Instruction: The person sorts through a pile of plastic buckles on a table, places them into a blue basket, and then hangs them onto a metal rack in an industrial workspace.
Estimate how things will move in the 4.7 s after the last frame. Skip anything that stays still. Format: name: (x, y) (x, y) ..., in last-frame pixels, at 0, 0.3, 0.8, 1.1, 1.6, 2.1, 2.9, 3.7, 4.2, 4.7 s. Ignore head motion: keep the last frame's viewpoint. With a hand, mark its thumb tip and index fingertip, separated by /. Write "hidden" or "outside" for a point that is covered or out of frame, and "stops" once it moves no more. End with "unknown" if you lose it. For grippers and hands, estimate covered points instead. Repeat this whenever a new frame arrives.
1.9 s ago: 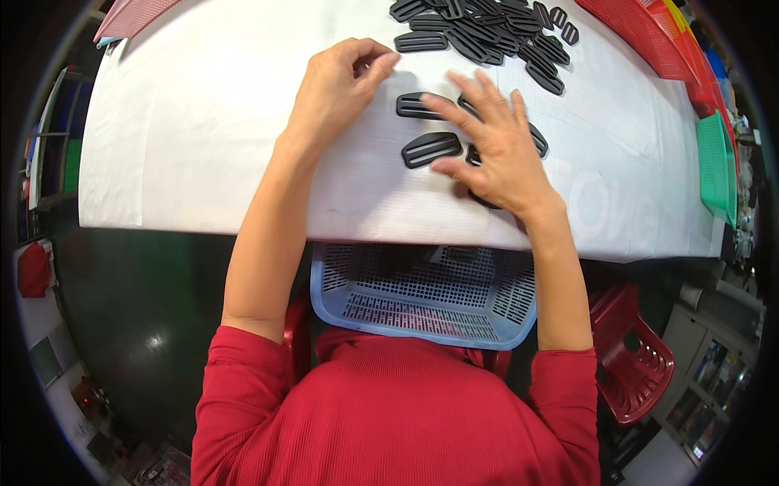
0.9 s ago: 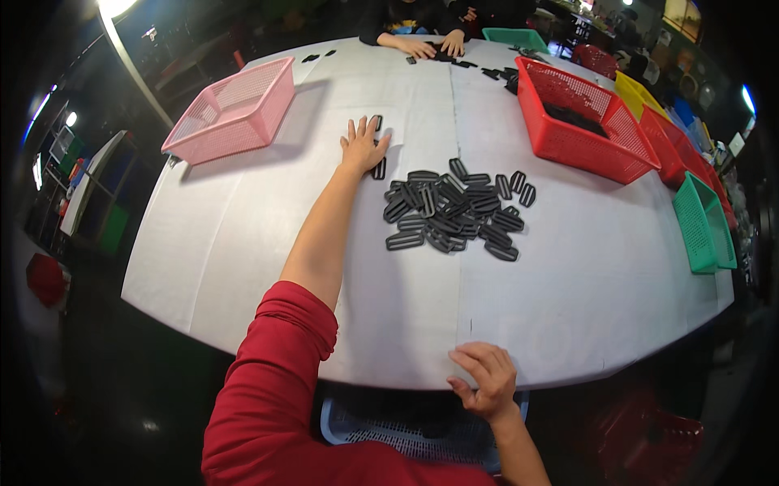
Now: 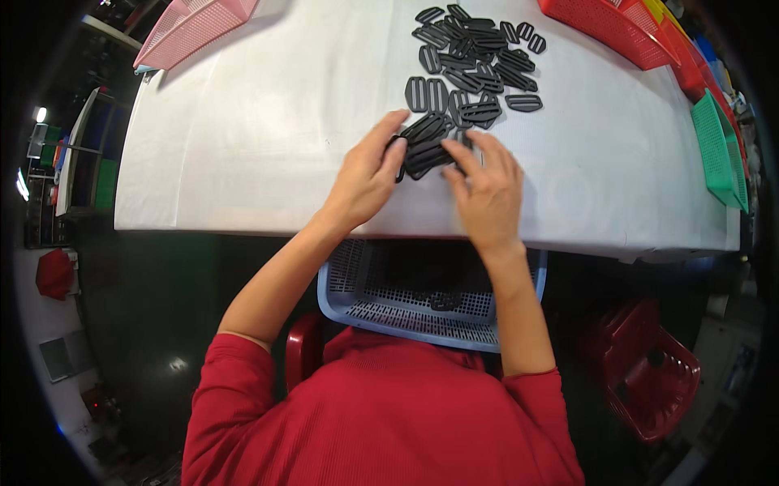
pile of black plastic buckles: (453, 107) (475, 66) stops
black plastic buckle: hidden (444, 160) (456, 198) (457, 198) (457, 198) (457, 198) (457, 198) (457, 198) (456, 199) hidden
black plastic buckle: hidden (396, 166) (368, 172) (373, 171) (379, 169) (423, 170) (412, 173) (412, 173) (412, 173) hidden
black plastic buckle: hidden hidden (403, 127) (409, 124) (374, 133) (364, 176) (364, 176) (364, 176) (388, 195) hidden
black plastic buckle: hidden hidden hidden hidden (441, 132) (484, 149) (464, 162) (465, 164) (461, 163) hidden
black plastic buckle: hidden hidden hidden hidden hidden (412, 90) (411, 89) (363, 138) stops
left hand: (400, 143)/(405, 115) (387, 176)/(391, 143) (353, 180)/(363, 158) (391, 141)/(398, 121) (377, 146)/(376, 128) (412, 173)/(416, 158) (415, 103)/(415, 81) (337, 151)/(341, 135) (382, 200)/(392, 170) (397, 181)/(404, 166)
right hand: (447, 171)/(451, 144) (448, 174)/(446, 149) (462, 180)/(454, 164) (459, 150)/(435, 136) (463, 135)/(458, 126) (497, 159)/(502, 143) (473, 164)/(479, 156) (484, 192)/(483, 174) (448, 192)/(456, 152) (472, 170)/(473, 152)

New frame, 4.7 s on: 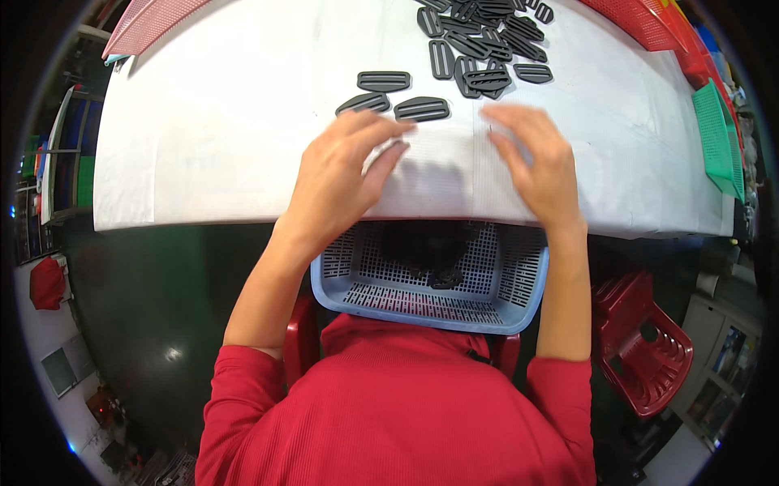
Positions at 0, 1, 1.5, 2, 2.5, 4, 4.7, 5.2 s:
black plastic buckle: hidden (517, 120) (519, 118) (510, 118) (505, 139) hidden hidden hidden
black plastic buckle: hidden (453, 76) (453, 115) (453, 115) (453, 115) hidden hidden hidden
black plastic buckle: (441, 58) (441, 58) (441, 58) (440, 58) (425, 93) hidden hidden hidden
black plastic buckle: hidden hidden hidden hidden hidden (451, 113) (463, 159) (462, 184)
black plastic buckle: hidden hidden hidden hidden hidden (465, 93) (470, 131) (493, 158)
black plastic buckle: hidden hidden hidden hidden hidden (380, 90) (380, 88) (427, 131)
black plastic buckle: hidden hidden hidden hidden hidden (411, 96) (411, 96) (460, 133)
left hand: (401, 156)/(409, 139) (470, 123)/(461, 98) (444, 98)/(442, 89) (430, 73)/(425, 54) (336, 91)/(344, 62) (390, 87)/(398, 55) (436, 168)/(445, 138) (422, 148)/(434, 112)
right hand: (484, 145)/(485, 125) (505, 132)/(517, 112) (532, 122)/(531, 110) (521, 125)/(522, 112) (517, 124)/(523, 103) (469, 115)/(461, 86) (492, 141)/(488, 120) (512, 117)/(511, 97)

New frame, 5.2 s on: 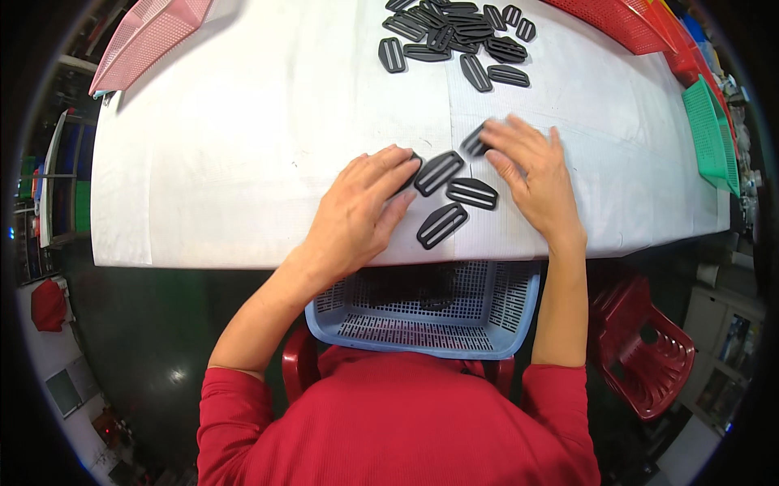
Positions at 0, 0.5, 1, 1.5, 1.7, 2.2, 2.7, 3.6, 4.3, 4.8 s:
black plastic buckle: (472, 193) (472, 193) (472, 193) (472, 193) (472, 193) (472, 193) (476, 192) (489, 210) hidden hidden
black plastic buckle: (438, 173) (424, 197) (424, 197) (424, 197) (424, 197) (424, 197) (424, 197) (424, 197) hidden hidden
black plastic buckle: (478, 140) (479, 157) (484, 154) (484, 154) (484, 154) (484, 154) (484, 154) hidden hidden hidden
black plastic buckle: (476, 73) (441, 137) (437, 153) (437, 153) (437, 153) (437, 153) (437, 153) (435, 153) hidden hidden
black plastic buckle: (391, 55) (395, 101) (398, 109) (393, 115) (393, 115) (393, 115) (393, 115) (393, 115) hidden hidden
black plastic buckle: (508, 75) (508, 75) (510, 77) (484, 91) (487, 98) (483, 112) (483, 112) hidden hidden hidden
black plastic buckle: (426, 52) (426, 52) (426, 52) (426, 61) (415, 74) (418, 101) (418, 101) (418, 101) (418, 101) (392, 115)
left hand: (402, 190)/(412, 151) (400, 105)/(393, 77) (393, 94)/(395, 86) (419, 69)/(415, 51) (406, 86)/(402, 67) (369, 45)/(380, 61) (362, 42)/(378, 55) stops
right hand: (494, 147)/(492, 125) (460, 121)/(456, 109) (522, 85)/(522, 69) (495, 95)/(493, 85) (500, 90)/(498, 82) (468, 86)/(456, 78) (488, 178)/(485, 152) (431, 151)/(452, 93) (409, 291)/(401, 252) (384, 196)/(387, 141)

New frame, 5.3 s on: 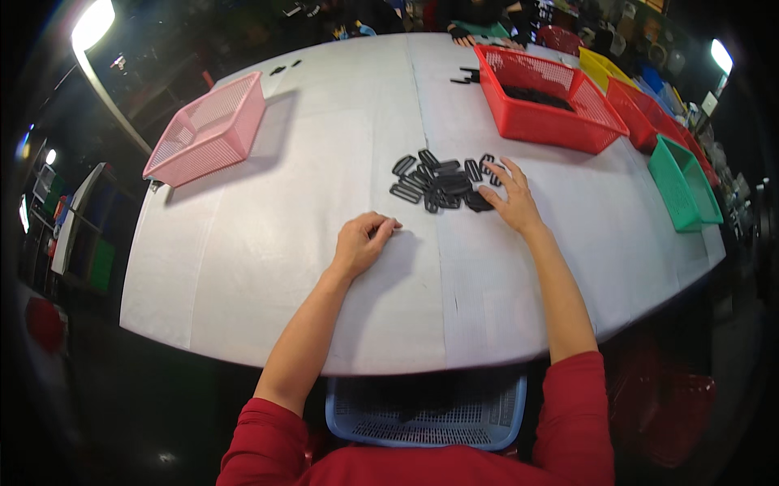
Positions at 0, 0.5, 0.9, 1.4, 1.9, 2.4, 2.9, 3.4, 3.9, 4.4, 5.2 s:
pile of black plastic buckles: (444, 182) (441, 224) (416, 278) (419, 214) stops
black plastic buckle: hidden hidden hidden (397, 338) (402, 348) (398, 348) (398, 348) (398, 348) (398, 348) (398, 348) (400, 355)
black plastic buckle: hidden hidden hidden (440, 325) (463, 314) (464, 315) (465, 317) (465, 317) (465, 317) (465, 317) hidden
black plastic buckle: hidden hidden hidden (389, 285) (389, 285) (389, 285) (369, 290) (361, 301) (361, 301) (361, 301) hidden
black plastic buckle: hidden hidden hidden (395, 271) (395, 271) (395, 271) (395, 271) (390, 274) (402, 273) (402, 273) (413, 296)
black plastic buckle: hidden hidden hidden (447, 285) (447, 285) (447, 285) (446, 285) (449, 284) (452, 283) (451, 292) (440, 308)
left hand: (391, 223)/(395, 227) (391, 222)/(395, 223) (389, 259)/(394, 246) (359, 330)/(363, 310) (405, 335)/(405, 315) (393, 310)/(393, 294) (369, 303)/(371, 281) (339, 294)/(343, 282) (340, 296)/(344, 285) (338, 296)/(343, 285) (400, 320)/(406, 288)
right hand: (481, 195)/(484, 172) (432, 237)/(434, 209) (406, 319)/(402, 286) (462, 337)/(459, 313) (474, 332)/(472, 315) (435, 299)/(431, 280) (458, 284)/(456, 268) (402, 265)/(400, 265) (460, 262)/(445, 249) (459, 301)/(457, 288) (427, 318)/(426, 289)

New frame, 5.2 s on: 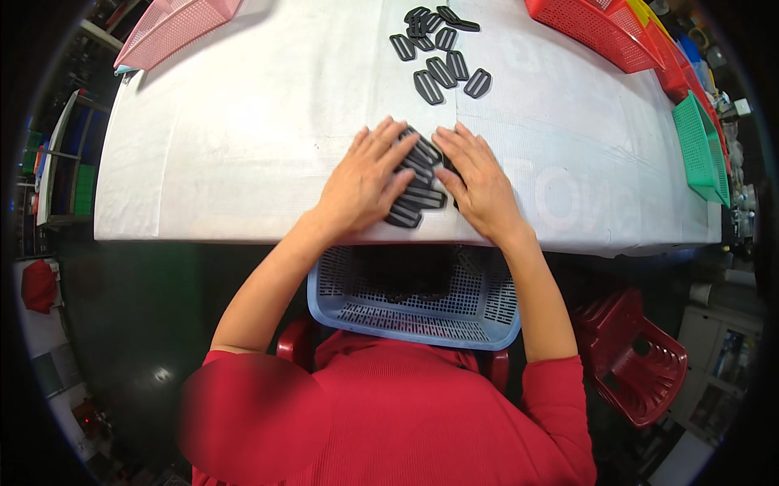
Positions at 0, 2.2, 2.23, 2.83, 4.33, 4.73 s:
black plastic buckle: hidden (351, 133) (351, 132) (362, 183) stops
black plastic buckle: hidden (407, 139) (407, 139) (401, 144) (409, 160) (409, 160)
black plastic buckle: hidden (375, 101) (375, 101) (375, 101) (347, 112) (349, 110)
black plastic buckle: hidden (490, 93) (490, 93) (490, 93) (502, 115) (516, 117)
left hand: (402, 173)/(413, 136) (356, 145)/(347, 116) (356, 145)/(347, 117) (328, 139)/(328, 122) (337, 123)/(345, 107) (337, 122)/(346, 105)
right hand: (436, 173)/(437, 140) (425, 190)/(423, 165) (424, 191)/(422, 166) (413, 152)/(409, 141) (510, 129)/(505, 106) (519, 122)/(526, 109)

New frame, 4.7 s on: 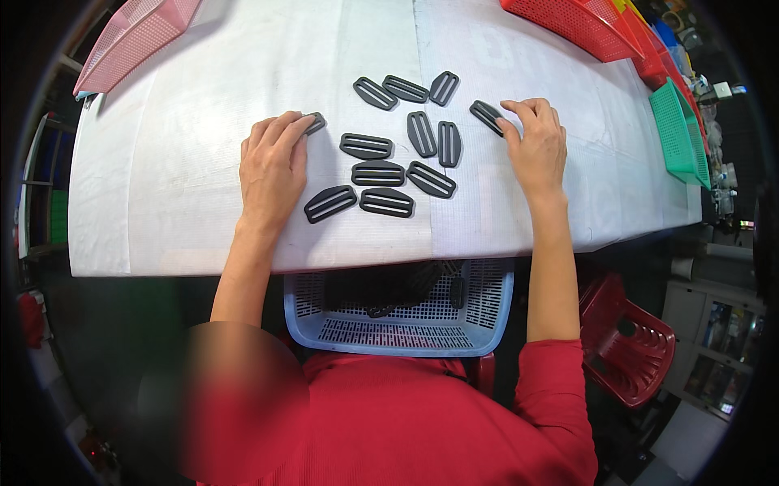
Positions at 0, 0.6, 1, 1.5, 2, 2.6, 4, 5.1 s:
blue plastic basket: (398, 307) (398, 307) (398, 307) (398, 307) (398, 307) (398, 307) (401, 301) (696, 65)
black plastic buckle: (431, 180) (431, 180) (439, 178) (444, 183) (450, 187) (450, 187) hidden hidden
black plastic buckle: (421, 134) (421, 134) (421, 134) (421, 134) (409, 125) (406, 152) hidden hidden
left hand: (299, 137)/(308, 118) (301, 137)/(308, 120) (301, 139)/(308, 120) (300, 138)/(306, 120) (300, 140)/(302, 118) (316, 139)/(315, 110) (312, 298)/(314, 277) (385, 96)/(389, 59)
right hand: (493, 123)/(499, 108) (451, 171)/(454, 150) (440, 181)/(450, 173) (418, 168)/(437, 150) (407, 131)/(420, 114) (437, 122)/(454, 97) (496, 302)/(508, 282) unknown

